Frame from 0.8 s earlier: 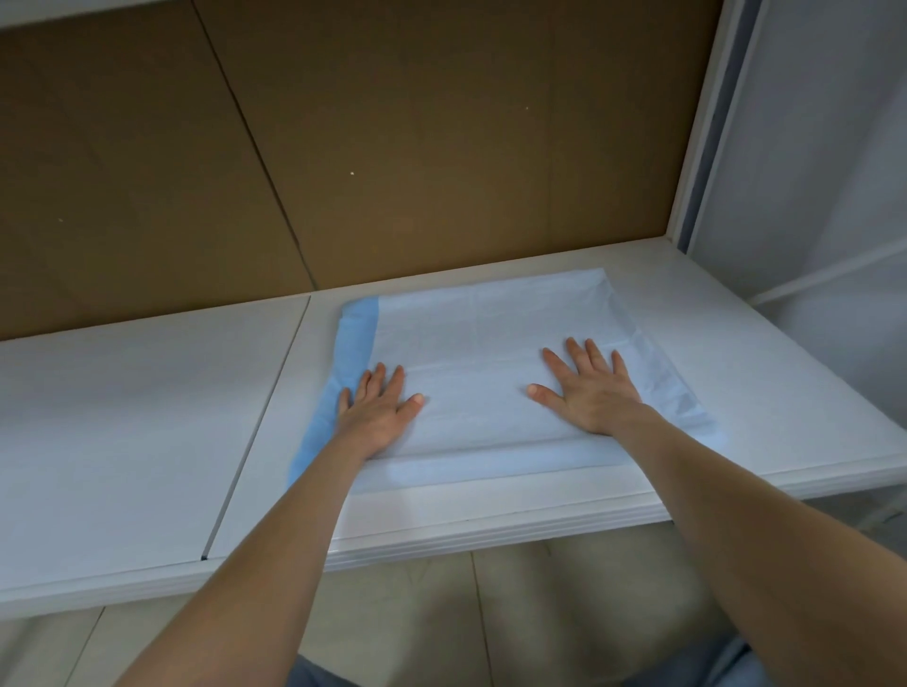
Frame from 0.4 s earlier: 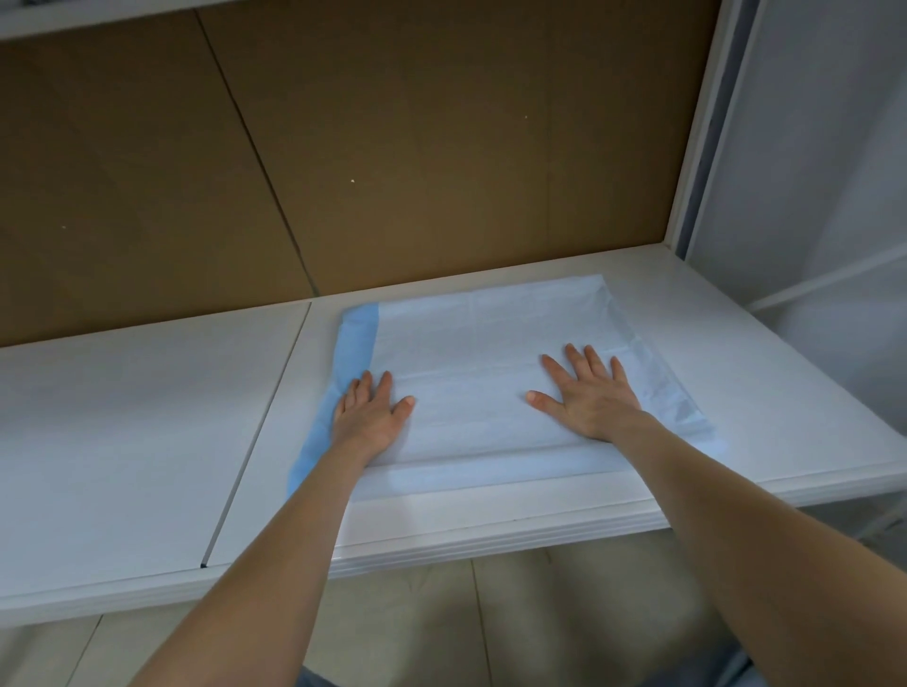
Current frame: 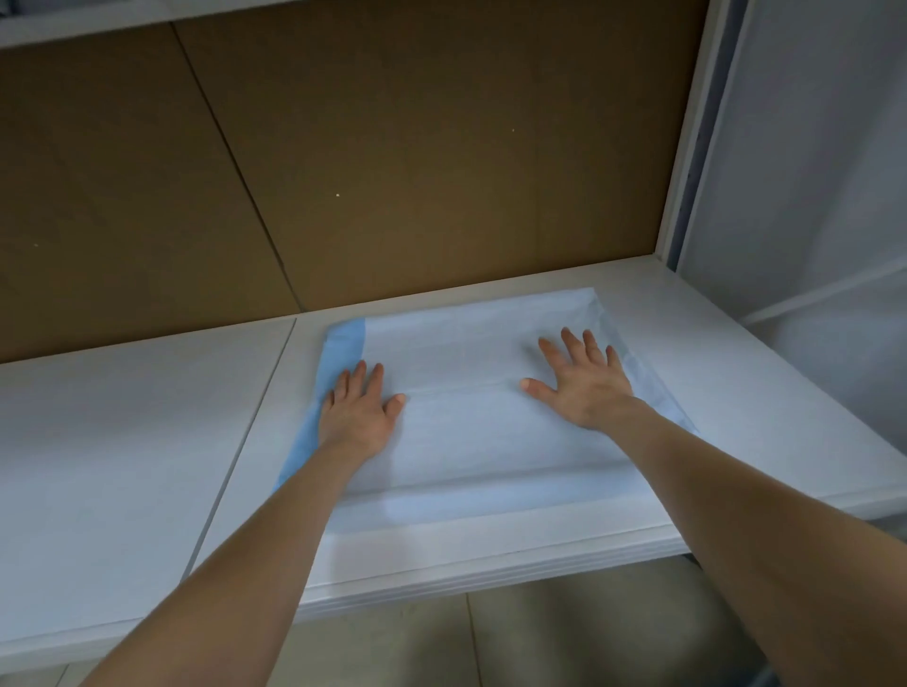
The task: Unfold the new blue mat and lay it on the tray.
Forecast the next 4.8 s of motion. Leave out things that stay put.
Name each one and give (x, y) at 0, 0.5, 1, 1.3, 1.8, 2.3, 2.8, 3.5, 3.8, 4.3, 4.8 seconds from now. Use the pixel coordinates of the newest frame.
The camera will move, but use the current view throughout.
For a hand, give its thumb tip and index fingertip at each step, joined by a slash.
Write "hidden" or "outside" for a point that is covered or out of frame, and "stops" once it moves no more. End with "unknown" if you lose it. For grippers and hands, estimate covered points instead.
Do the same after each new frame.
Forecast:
left hand: (398, 391)/(375, 362) (420, 382)/(400, 355) (425, 358)/(409, 334) (435, 347)/(413, 330) (486, 342)/(471, 318) (453, 348)/(440, 324) (416, 369)/(403, 345) (414, 422)/(394, 392) (419, 439)/(395, 409) (418, 440)/(397, 410) (404, 411)/(380, 385)
right hand: (525, 378)/(544, 335) (504, 377)/(521, 342) (469, 361)/(484, 327) (478, 351)/(496, 319) (505, 338)/(527, 310) (511, 336)/(533, 306) (523, 359)/(546, 324) (532, 405)/(552, 368) (533, 424)/(549, 385) (535, 430)/(552, 387) (512, 394)/(528, 354)

